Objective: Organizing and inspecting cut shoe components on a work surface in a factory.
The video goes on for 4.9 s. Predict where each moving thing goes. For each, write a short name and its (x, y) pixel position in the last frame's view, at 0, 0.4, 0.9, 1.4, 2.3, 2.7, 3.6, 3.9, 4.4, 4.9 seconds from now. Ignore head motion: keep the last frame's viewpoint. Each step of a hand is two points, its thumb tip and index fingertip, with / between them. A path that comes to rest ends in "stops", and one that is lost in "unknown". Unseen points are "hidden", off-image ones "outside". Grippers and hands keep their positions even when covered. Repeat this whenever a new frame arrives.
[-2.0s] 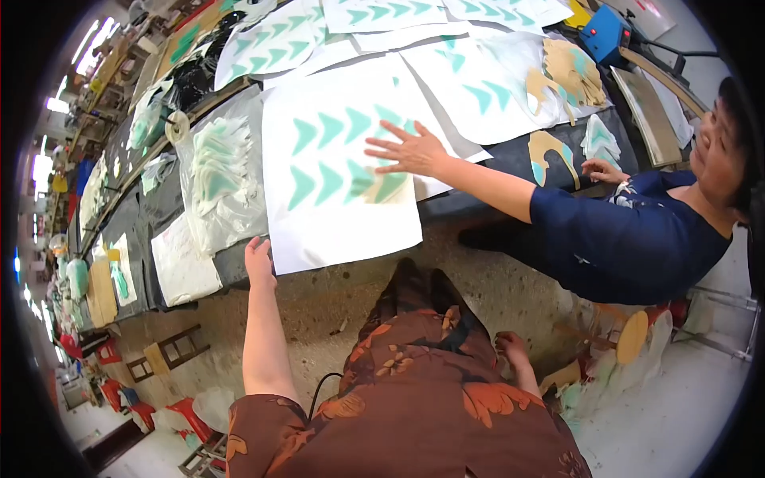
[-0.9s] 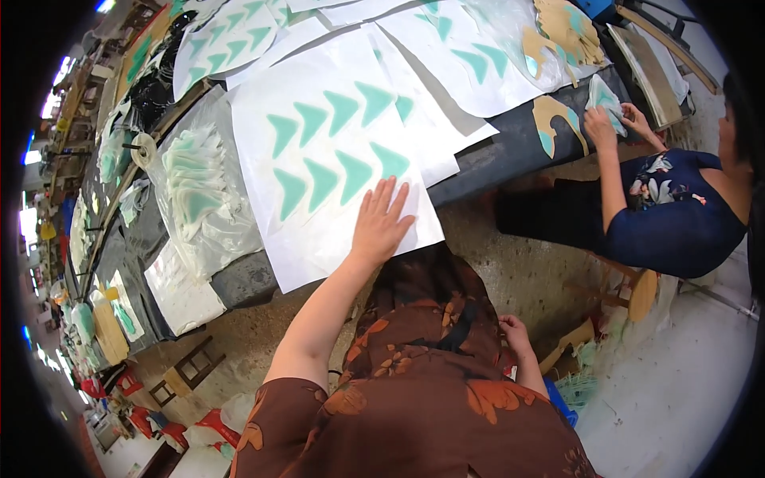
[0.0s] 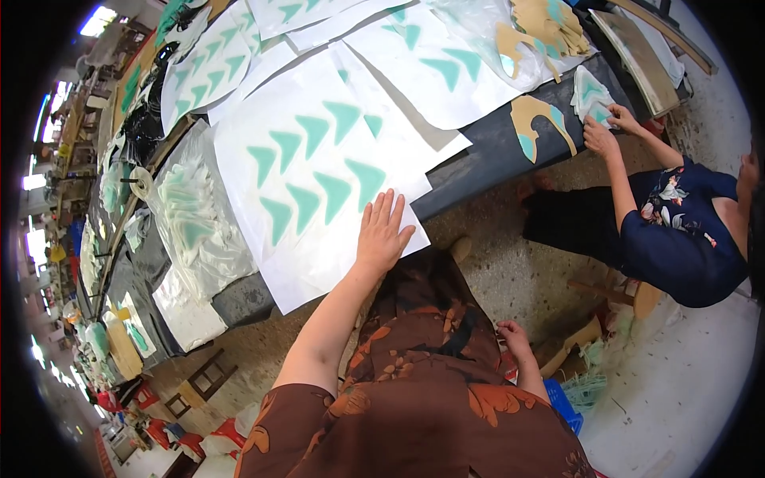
white sheet with eight green chevrons: (314, 171) (311, 172) (306, 173) (303, 172) (310, 177) (296, 172) stops
right hand: (500, 328)/(498, 325) (511, 319)/(509, 316) (533, 308)/(531, 305) (550, 299)/(547, 297) (558, 244)/(555, 245) (553, 235)/(550, 236) (561, 247)/(559, 246) (562, 248)/(560, 248) stops

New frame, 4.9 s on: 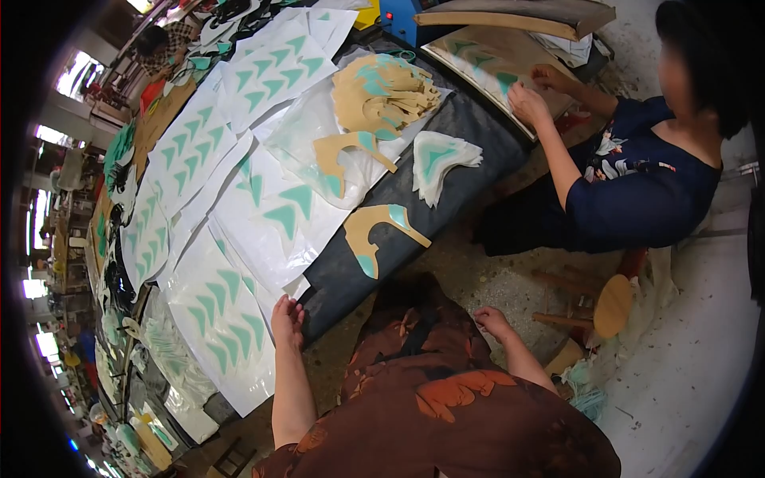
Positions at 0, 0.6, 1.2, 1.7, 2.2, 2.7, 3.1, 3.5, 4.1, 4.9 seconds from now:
left hand: (286, 299)/(286, 296) (284, 300)/(285, 297) (276, 307)/(275, 301) (268, 308)/(266, 303) (288, 312)/(286, 308) (304, 306)/(301, 302) (314, 313)/(312, 308) (317, 325)/(315, 322) (324, 322)/(322, 319) (332, 322)/(330, 319)
right hand: (476, 318)/(475, 315) (470, 318)/(470, 316) (465, 318)/(465, 317) (455, 301)/(454, 299) (476, 294)/(474, 293) (484, 294)/(483, 294) (489, 291)/(485, 290) (484, 294)/(480, 294) (484, 281)/(483, 281) (483, 277)/(482, 277)

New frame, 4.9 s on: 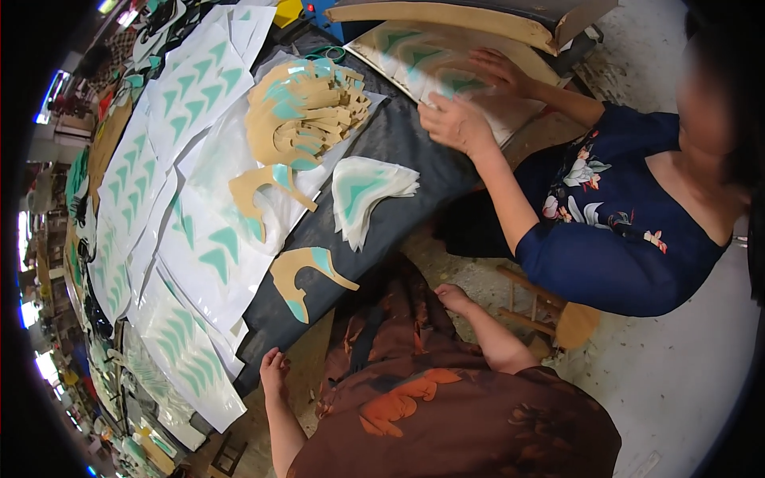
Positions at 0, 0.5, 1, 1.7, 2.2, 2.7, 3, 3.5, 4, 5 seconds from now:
left hand: (280, 354)/(279, 349) (282, 353)/(280, 348) (283, 359)/(282, 354) (285, 358)/(284, 354) (287, 360)/(285, 356) (285, 361)/(285, 357) (287, 361)/(285, 356) (213, 400)/(199, 396) outside outside
right hand: (435, 295)/(433, 296) (403, 263)/(397, 252) (371, 246)/(372, 220) (373, 248)/(371, 226) (372, 247)/(368, 226) (362, 226)/(369, 197) (380, 234)/(377, 229) (377, 238)/(376, 228) (387, 226)/(385, 217) (390, 224)/(387, 216)

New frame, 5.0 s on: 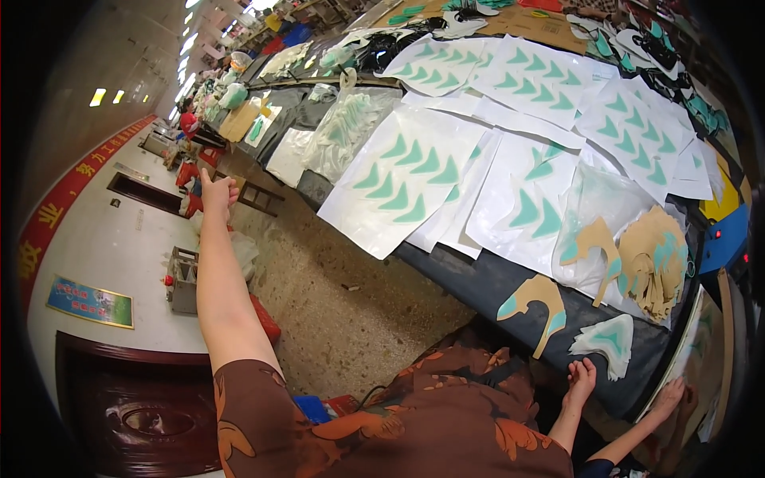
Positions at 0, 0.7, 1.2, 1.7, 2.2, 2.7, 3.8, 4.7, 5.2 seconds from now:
left hand: (229, 180)/(207, 170) (245, 179)/(221, 167) (350, 185)/(352, 172) (306, 196)/(312, 185) (363, 210)/(367, 197) (424, 303)/(429, 297) (433, 306)/(438, 300) (440, 308)/(444, 302) (441, 311)/(445, 304)
right hand: (581, 364)/(586, 359) (582, 367)/(586, 362) (574, 362)/(578, 359) (573, 360)/(576, 357) (571, 362)/(573, 359) (531, 390)/(533, 388) (517, 400)/(517, 399) stops

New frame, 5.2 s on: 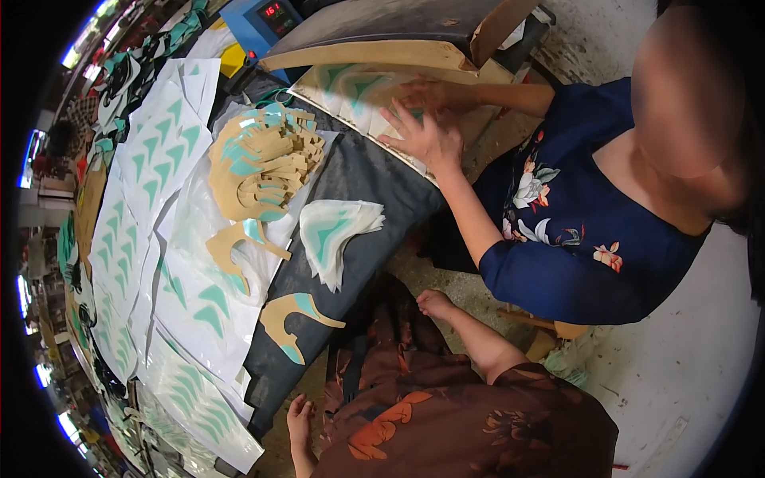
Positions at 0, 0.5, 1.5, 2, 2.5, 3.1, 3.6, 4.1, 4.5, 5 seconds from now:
left hand: (309, 404)/(305, 396) (314, 407)/(311, 399) (314, 404)/(311, 396) (222, 375)/(202, 382) (315, 403)/(313, 396) stops
right hand: (418, 304)/(417, 303) (412, 300)/(413, 300) (286, 323)/(281, 313) (357, 309)/(352, 308) (379, 300)/(375, 301) (417, 307)/(415, 304) stops

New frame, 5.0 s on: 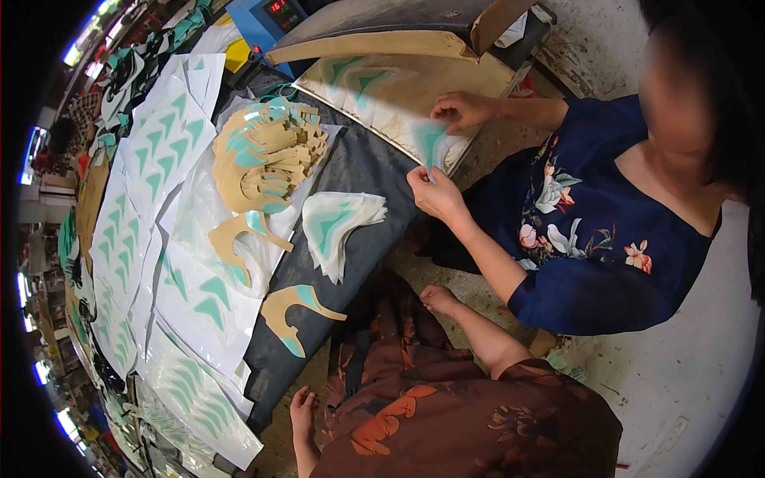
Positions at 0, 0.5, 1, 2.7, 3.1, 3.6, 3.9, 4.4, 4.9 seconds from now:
right hand: (423, 300)/(422, 298) (423, 300)/(422, 298) (422, 300)/(422, 298) (368, 273)/(364, 269) (330, 270)/(315, 277) (333, 258)/(328, 265) (334, 267)/(334, 268) (342, 277)/(342, 277) (417, 317)/(413, 317)

